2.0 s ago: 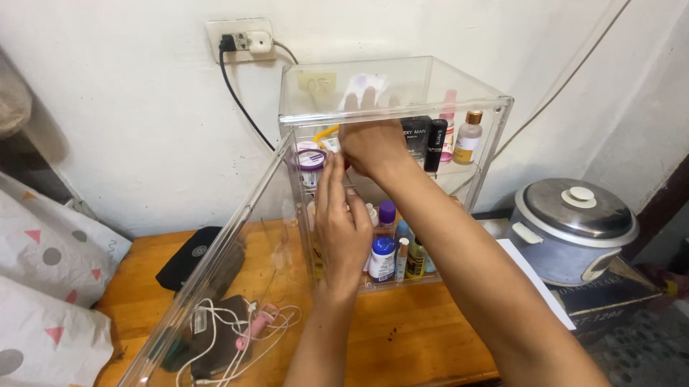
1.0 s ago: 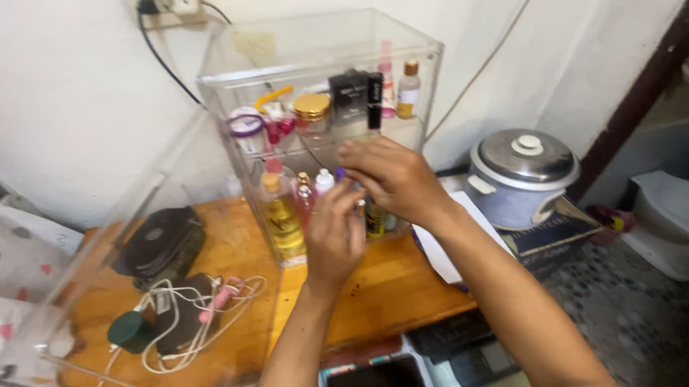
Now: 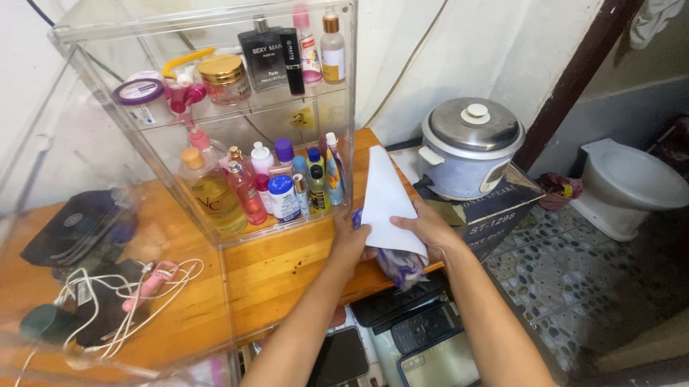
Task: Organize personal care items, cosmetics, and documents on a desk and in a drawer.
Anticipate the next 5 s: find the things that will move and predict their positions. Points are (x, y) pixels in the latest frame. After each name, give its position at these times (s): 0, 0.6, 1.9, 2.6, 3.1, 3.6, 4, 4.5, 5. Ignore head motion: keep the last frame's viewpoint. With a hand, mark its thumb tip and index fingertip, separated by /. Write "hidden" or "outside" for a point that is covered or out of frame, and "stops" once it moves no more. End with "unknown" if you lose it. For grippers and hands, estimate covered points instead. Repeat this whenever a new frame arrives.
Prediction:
white paper sheet: (388, 204) (362, 204) (307, 257) stops
purple sanitary pad pack: (401, 266) (374, 281) (293, 301) (261, 242) (215, 167) (171, 133) (192, 138) (213, 173) (164, 67)
dark rolled-up pouch: hidden (346, 236) (285, 246) (325, 262) stops
left hand: (370, 225)/(351, 212) (361, 242)/(335, 209) (292, 269)/(292, 223) (252, 246)/(253, 221) (218, 187)/(188, 164) (171, 167)/(175, 145) (165, 173)/(171, 155) (200, 177)/(204, 150) (212, 220)/(224, 196)
right hand: (391, 218)/(396, 206) (374, 211)/(370, 207) (299, 239)/(299, 200) (307, 237)/(314, 197) (289, 209)/(264, 188) (225, 179)/(196, 172) (267, 171)/(231, 151) (273, 192)/(242, 183) (222, 87)/(201, 65)

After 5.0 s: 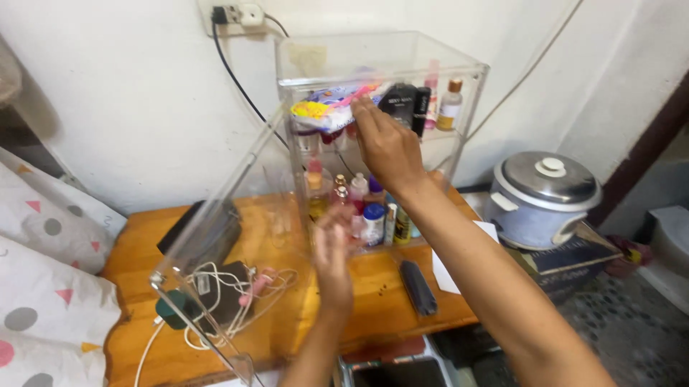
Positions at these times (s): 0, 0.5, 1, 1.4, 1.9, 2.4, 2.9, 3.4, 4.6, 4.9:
purple sanitary pad pack: (339, 104) (337, 84) (355, 75) (351, 83) (346, 94) stops
dark rolled-up pouch: (419, 287) (419, 287) (419, 287) (419, 287) (419, 287) (411, 276) (441, 321) outside outside outside
clear acrylic cosmetics cabinet with door: (377, 145) (377, 145) (377, 145) (377, 145) (377, 145) (377, 145) (377, 145) (377, 145) (377, 145) (376, 187)
left hand: (336, 228)/(342, 209) (343, 217)/(334, 197) (329, 188)/(318, 162) (330, 193)/(322, 166) (346, 220)/(342, 193) (371, 275)/(367, 257) (410, 325)/(414, 300) outside/(438, 368) outside outside
right hand: (364, 121)/(356, 104) (356, 97)/(355, 84) (332, 89)/(341, 83) (324, 79)/(335, 82) (378, 201)/(374, 187) (399, 294)/(411, 266) (441, 344)/(432, 294) outside/(462, 377) (401, 354)/(402, 337) outside

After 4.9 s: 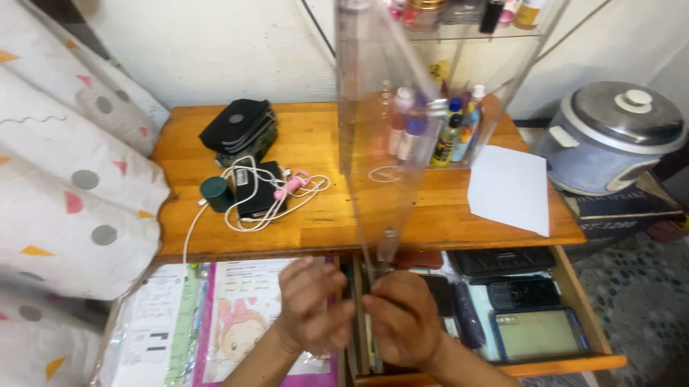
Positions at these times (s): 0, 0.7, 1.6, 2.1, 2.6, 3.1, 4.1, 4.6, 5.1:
clear acrylic cosmetics cabinet with door: (436, 75) (442, 72) (428, 59) (435, 59) (419, 95) stops
black zippered pouch: (236, 125) (236, 125) (236, 125) (236, 125) (236, 125) (239, 120) (285, 138) (390, 203) (425, 193)
green camouflage pouch: (252, 147) (252, 147) (252, 147) (252, 147) (252, 147) (252, 149) (315, 177) (355, 195) (367, 203)
left hand: (350, 315)/(351, 310) (365, 245)/(360, 218) (365, 159)/(332, 145) (364, 158)/(339, 145) (318, 150)/(299, 124) (212, 122)/(196, 122) (246, 144)/(263, 147) (372, 210)/(359, 202) (412, 199)/(401, 175)
right hand: (373, 311)/(370, 301) (461, 214)/(510, 192) (485, 139)/(481, 129) (484, 148)/(487, 142) (384, 162)/(380, 147) (276, 128)/(277, 134) (297, 147)/(311, 122) (408, 203)/(408, 195) (458, 187)/(453, 171)

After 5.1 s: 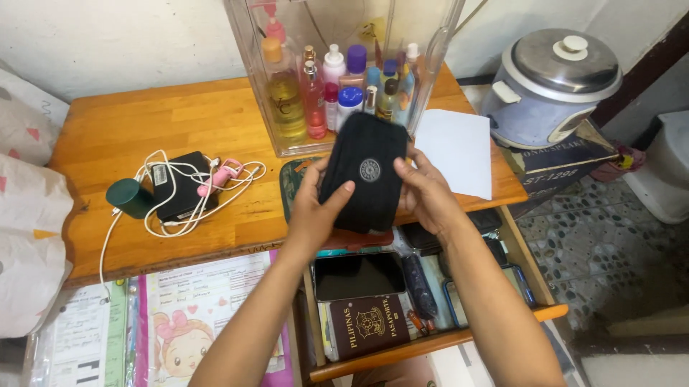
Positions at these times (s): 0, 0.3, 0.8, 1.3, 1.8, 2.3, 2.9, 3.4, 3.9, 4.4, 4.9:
black zippered pouch: (366, 172) (375, 194) (387, 182) stops
black smartphone: (358, 275) (358, 275) (358, 275) (358, 275) (368, 279) (328, 291) (243, 339) (231, 340) stops
maroon passport: (369, 324) (369, 324) (369, 324) (369, 324) (369, 324) (369, 324) (369, 324) (369, 324) (373, 324) (354, 271) (371, 260)
left hand: (350, 182)/(336, 156) (353, 192)/(345, 170) (337, 212)/(341, 197) (368, 279)/(363, 256) (352, 313)/(367, 266) (309, 323)/(319, 280) (213, 378)/(227, 334) (322, 317)/(325, 298) (348, 327)/(356, 299) (348, 310)/(353, 271) (363, 276)/(357, 254)
right hand: (398, 162)/(395, 143) (402, 175)/(406, 166) (421, 168)/(419, 163) (388, 225)/(393, 223) (388, 305)/(376, 250) (350, 319)/(335, 258) (261, 369)/(244, 317) (344, 297)/(346, 273) (383, 308)/(389, 292) (366, 301)/(361, 257) (378, 244)/(382, 233)

